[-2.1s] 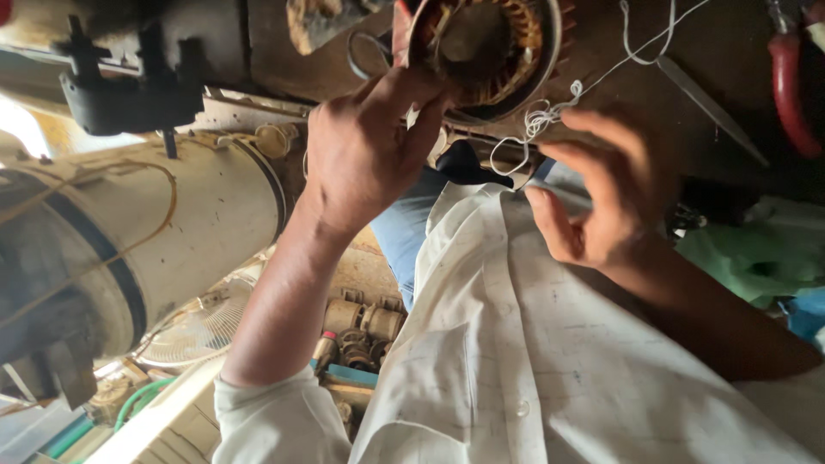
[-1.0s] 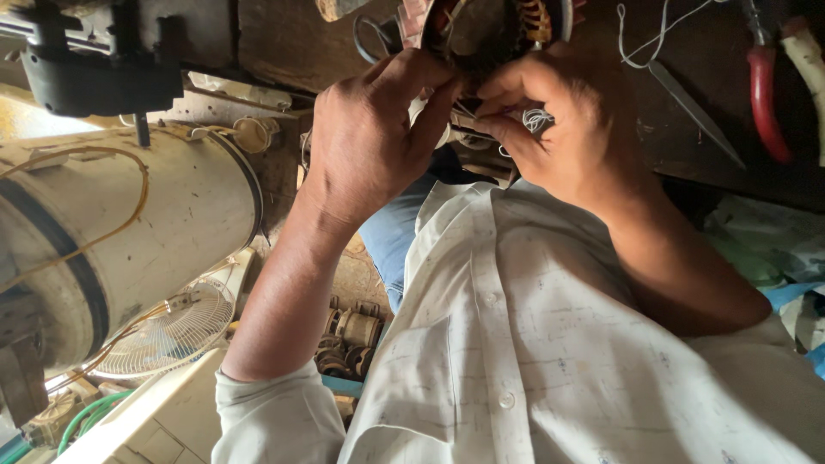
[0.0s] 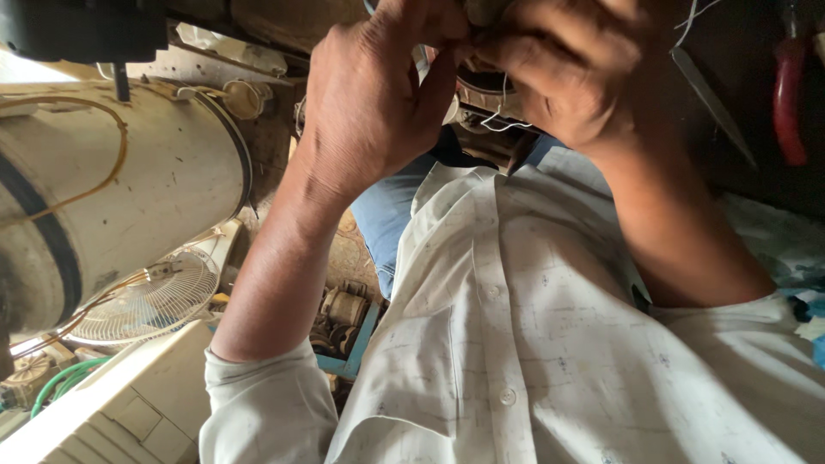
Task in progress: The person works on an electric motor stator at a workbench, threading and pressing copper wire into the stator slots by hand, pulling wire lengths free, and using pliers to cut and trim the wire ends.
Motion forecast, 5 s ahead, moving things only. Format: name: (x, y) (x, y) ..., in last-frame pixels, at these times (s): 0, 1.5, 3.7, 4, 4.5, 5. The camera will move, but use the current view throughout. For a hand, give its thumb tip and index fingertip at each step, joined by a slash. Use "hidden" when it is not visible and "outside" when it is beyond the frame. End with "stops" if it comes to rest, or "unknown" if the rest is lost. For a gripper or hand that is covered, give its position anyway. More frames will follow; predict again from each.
left hand: (448, 56)/(445, 21) (448, 37)/(445, 17) (446, 84)/(419, 66) (481, 72)/(472, 33) (446, 77)/(454, 41) (460, 86)/(457, 62)
right hand: (502, 57)/(483, 48) (509, 42)/(503, 42) (533, 43)/(531, 33) (505, 29)/(512, 20) (496, 5)/outside (464, 20)/outside

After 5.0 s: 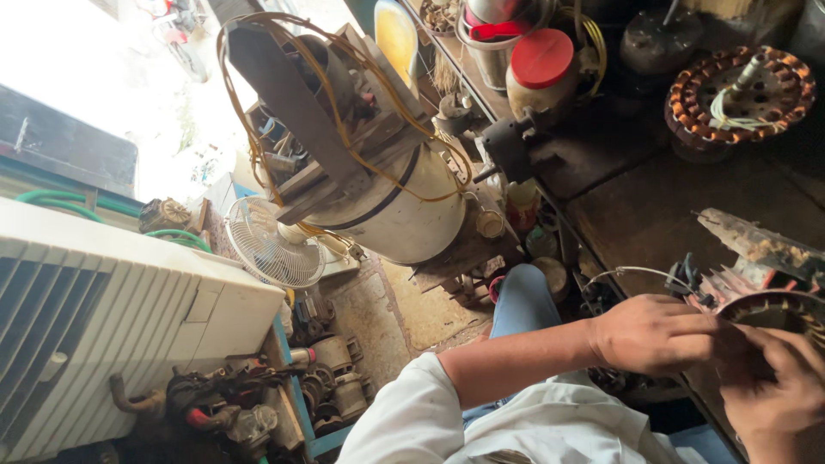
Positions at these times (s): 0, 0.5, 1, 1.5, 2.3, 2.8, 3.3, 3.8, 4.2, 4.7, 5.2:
red-handled wire cutters: hidden hidden outside outside outside (716, 393) (707, 378) (708, 368) (706, 366) (710, 366) (718, 364)
thin wire needle: hidden hidden hidden (685, 343) (694, 337) (698, 334) stops
left hand: (694, 362)/(711, 349) (738, 345)/(715, 342) (681, 362)/(677, 347) (685, 352)/(665, 353) (684, 351)/(665, 351) (693, 346)/(676, 344) (700, 340)/(682, 333) (694, 340)/(677, 334) stops
right hand: (725, 332)/(737, 319) (738, 352)/(744, 352) outside outside unknown

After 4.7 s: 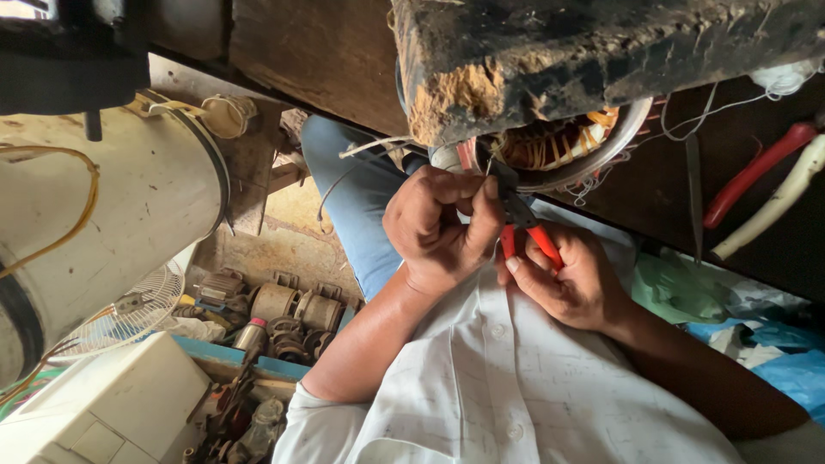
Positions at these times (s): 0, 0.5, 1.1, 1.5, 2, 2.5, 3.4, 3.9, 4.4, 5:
red-handled wire cutters: (520, 219) (524, 221) (527, 224) (530, 223) (524, 223) (525, 219) (747, 234) outside outside outside
white binding string: (590, 184) (590, 184) (590, 184) (590, 184) (590, 184) (590, 184) (590, 184) (592, 191) (600, 208) (596, 205)
thin wire needle: (490, 168) (490, 168) (490, 172) (490, 173) (489, 175) (488, 175) (520, 264) hidden hidden (515, 280)
left hand: (490, 176)/(470, 196) (490, 178)/(473, 196) (488, 181)/(473, 195) (488, 183)/(472, 198) (487, 184)/(470, 202) (486, 184)/(469, 203) (515, 261)/(504, 263) (519, 266)/(520, 255) (554, 311)/(549, 304) (501, 301)/(509, 304)
right hand: (515, 261)/(549, 273) (524, 264)/(560, 277) (530, 264)/(571, 277) (533, 267)/(568, 277) (530, 274)/(572, 271) (536, 269)/(579, 268) (709, 292)/(718, 289) outside outside (547, 286)/(547, 297)

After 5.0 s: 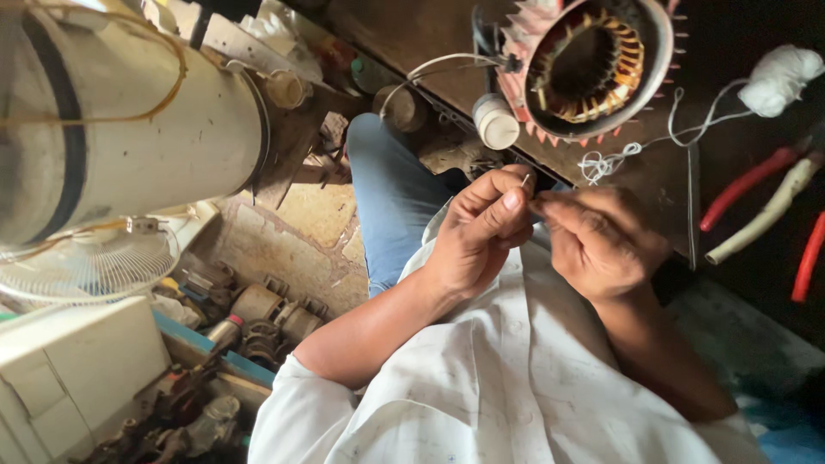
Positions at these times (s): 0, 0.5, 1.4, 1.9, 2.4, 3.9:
white binding string: (601, 164) (604, 165) (600, 170) (599, 171) (602, 170) (698, 222)
thin wire needle: (526, 180) (705, 181) (658, 193) (667, 196) (675, 196) hidden
white motor lead wires: (432, 62) (432, 62) (422, 70) (432, 84) (429, 85) (583, 113)
left hand: (511, 196)/(516, 205) (436, 124)/(434, 93) (425, 85)/(440, 93) (419, 101)/(434, 97) (363, 117)/(380, 107) (718, 192)/(716, 196)
right hand: (552, 198)/(553, 197) (706, 201)/(720, 196) (665, 206)/(681, 202) (676, 211)/(691, 207) (684, 212)/(697, 209) (754, 260)/(771, 259)

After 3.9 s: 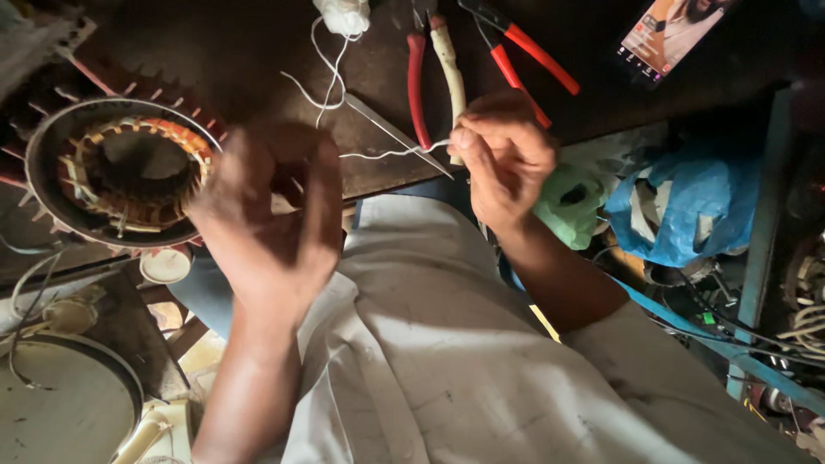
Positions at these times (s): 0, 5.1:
left hand: (325, 149)/(322, 158) (348, 167)/(330, 129)

